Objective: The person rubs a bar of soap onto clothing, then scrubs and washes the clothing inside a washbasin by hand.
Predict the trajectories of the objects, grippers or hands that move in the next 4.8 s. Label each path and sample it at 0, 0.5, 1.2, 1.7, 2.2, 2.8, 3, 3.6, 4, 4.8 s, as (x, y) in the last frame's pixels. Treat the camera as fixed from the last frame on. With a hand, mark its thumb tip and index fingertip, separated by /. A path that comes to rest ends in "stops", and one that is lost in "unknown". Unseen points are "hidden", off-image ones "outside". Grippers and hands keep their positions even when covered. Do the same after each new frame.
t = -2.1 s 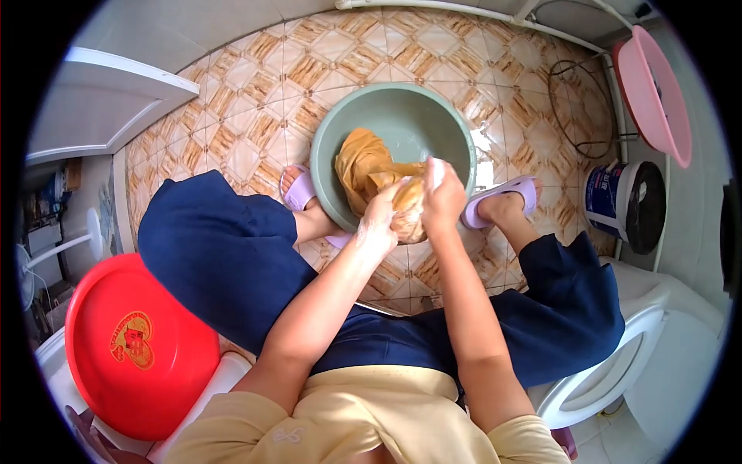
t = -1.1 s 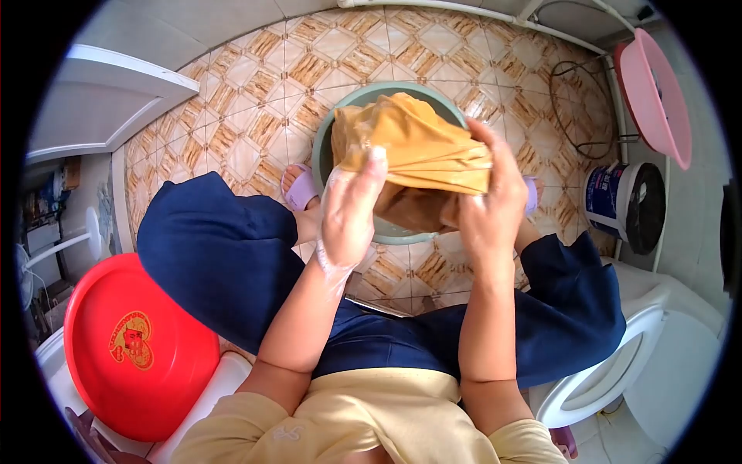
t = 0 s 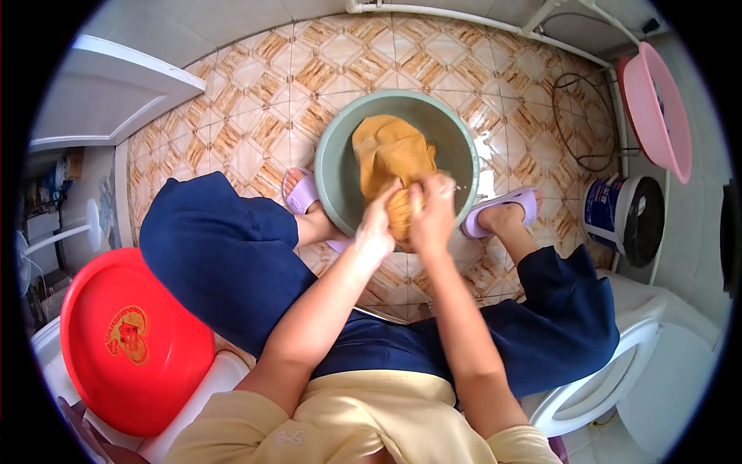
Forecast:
left hand: (397, 178)/(415, 181) (387, 180)/(409, 183) (375, 169)/(397, 166) (365, 160)/(393, 157) (376, 166)/(405, 168) (386, 178)/(409, 181) (388, 176)/(407, 178) (377, 164)/(392, 160) (401, 173)/(414, 172) (386, 163)/(424, 170)
right hand: (410, 189)/(420, 188) (373, 206)/(385, 197) (470, 184)/(443, 191) (438, 189)/(436, 161) (390, 197)/(408, 179) (386, 195)/(400, 192) (451, 166)/(427, 165) (442, 178)/(455, 163) (387, 202)/(405, 188) (431, 192)/(438, 178)

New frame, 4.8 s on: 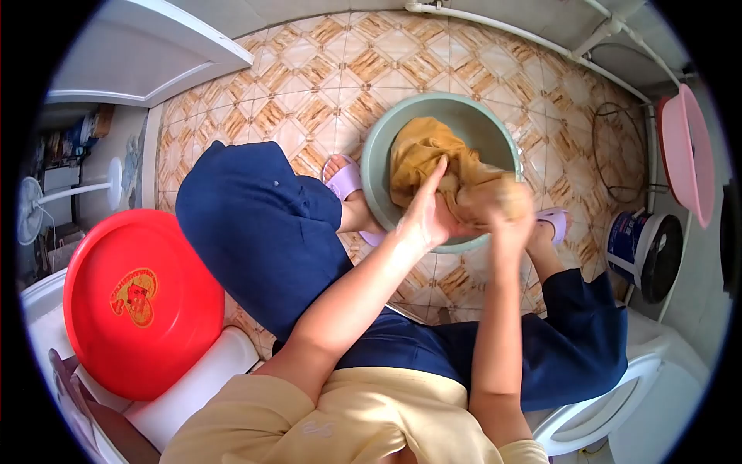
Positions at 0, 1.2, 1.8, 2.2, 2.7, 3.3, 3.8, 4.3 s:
left hand: (441, 163)/(474, 176) (445, 188)/(464, 193) (439, 188)/(460, 198) (435, 188)/(453, 193) (436, 201)/(451, 209) (443, 177)/(461, 182) (431, 188)/(453, 191) (437, 190)/(445, 190)
right hand: (485, 199)/(492, 186) (461, 188)/(472, 186) (446, 193)/(456, 189) (435, 200)/(445, 196) (433, 199)/(438, 199) (445, 192)/(465, 183) (438, 198)/(451, 194) (441, 181)/(449, 187)

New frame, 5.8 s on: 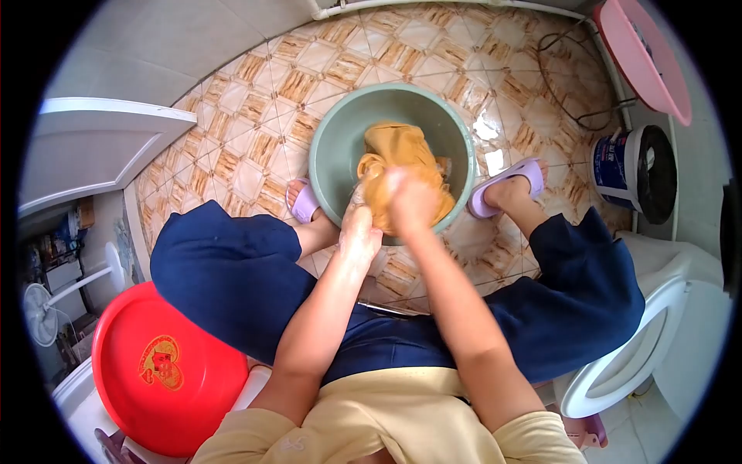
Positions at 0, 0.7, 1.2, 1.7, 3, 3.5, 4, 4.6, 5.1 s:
left hand: (373, 189)/(377, 175) (354, 170)/(366, 164) (379, 184)/(393, 183) (363, 189)/(387, 186) (371, 181)/(392, 176) (370, 177)/(391, 175) (345, 167)/(352, 175) (376, 199)/(388, 194) (377, 207)/(392, 189)
right hand: (386, 181)/(395, 193) (437, 161)/(430, 162) (389, 172)/(399, 180) (367, 191)/(372, 195) (348, 196)/(363, 206) (400, 158)/(407, 170) (423, 154)/(419, 145) (377, 188)/(391, 181) (358, 201)/(369, 203)

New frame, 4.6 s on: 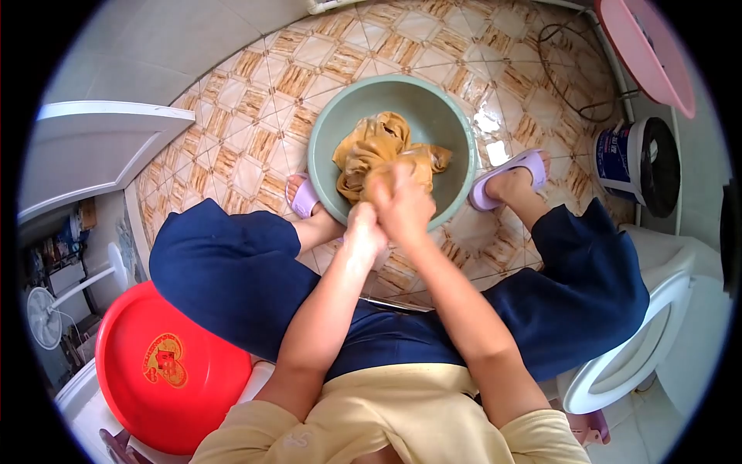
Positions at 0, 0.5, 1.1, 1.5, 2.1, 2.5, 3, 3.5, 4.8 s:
left hand: (375, 193)/(387, 187) (376, 201)/(391, 183) (342, 159)/(362, 151) (300, 142)/(316, 130) (143, 136)/(180, 85) (355, 174)/(343, 150) (364, 134)/(359, 118) (319, 140)/(320, 132) (418, 148)/(429, 121)
right hand: (375, 181)/(390, 174) (356, 195)/(368, 196) (380, 167)/(373, 156) (446, 143)/(452, 150) (407, 145)/(406, 132) (457, 100)/(436, 89) (441, 145)/(435, 144) (454, 137)/(451, 133) (515, 70)/(492, 63)

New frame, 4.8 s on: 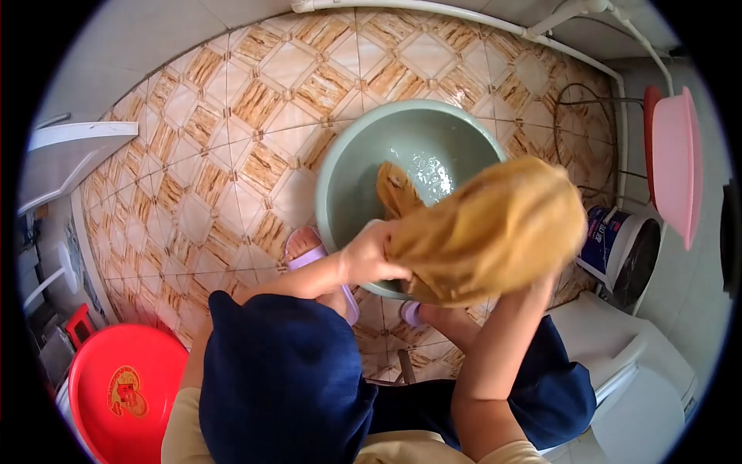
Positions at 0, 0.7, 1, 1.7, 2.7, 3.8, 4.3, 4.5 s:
left hand: (409, 273)/(428, 232) (390, 265)/(402, 236) (394, 262)/(396, 242) (399, 254)/(406, 233) unknown
right hand: (558, 213)/(532, 186) (417, 165)/(433, 153) (377, 221)/(386, 211) (424, 171)/(432, 158) (408, 182)/(410, 172) (389, 206)/(394, 199) (407, 205)/(432, 190) (403, 204)/(410, 211)

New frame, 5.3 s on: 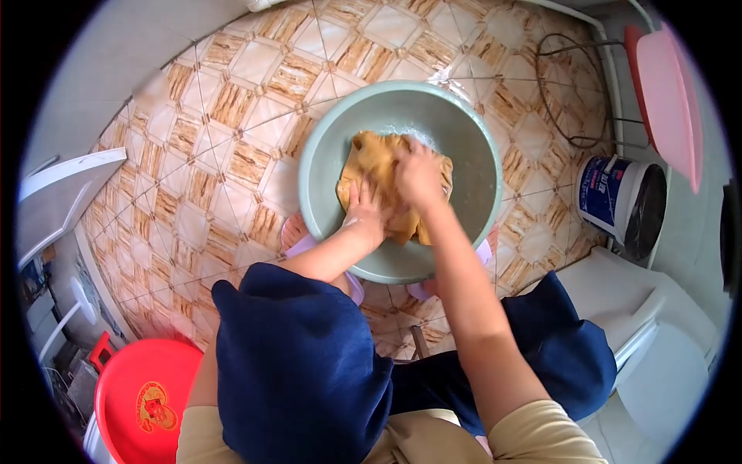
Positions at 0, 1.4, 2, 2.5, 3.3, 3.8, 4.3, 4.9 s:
left hand: (394, 231)/(399, 197) (387, 170)/(411, 144) (391, 250)/(394, 208) (398, 243)/(395, 215) (396, 242)/(387, 207) (394, 235)/(393, 202) (364, 179)/(358, 171) (400, 190)/(381, 152)
right hand: (398, 165)/(394, 151) (377, 288)/(376, 268) (386, 149)/(422, 131) (362, 191)/(379, 163) (386, 152)/(398, 119) (374, 162)/(384, 157) (431, 136)/(439, 126) (446, 173)/(442, 169)

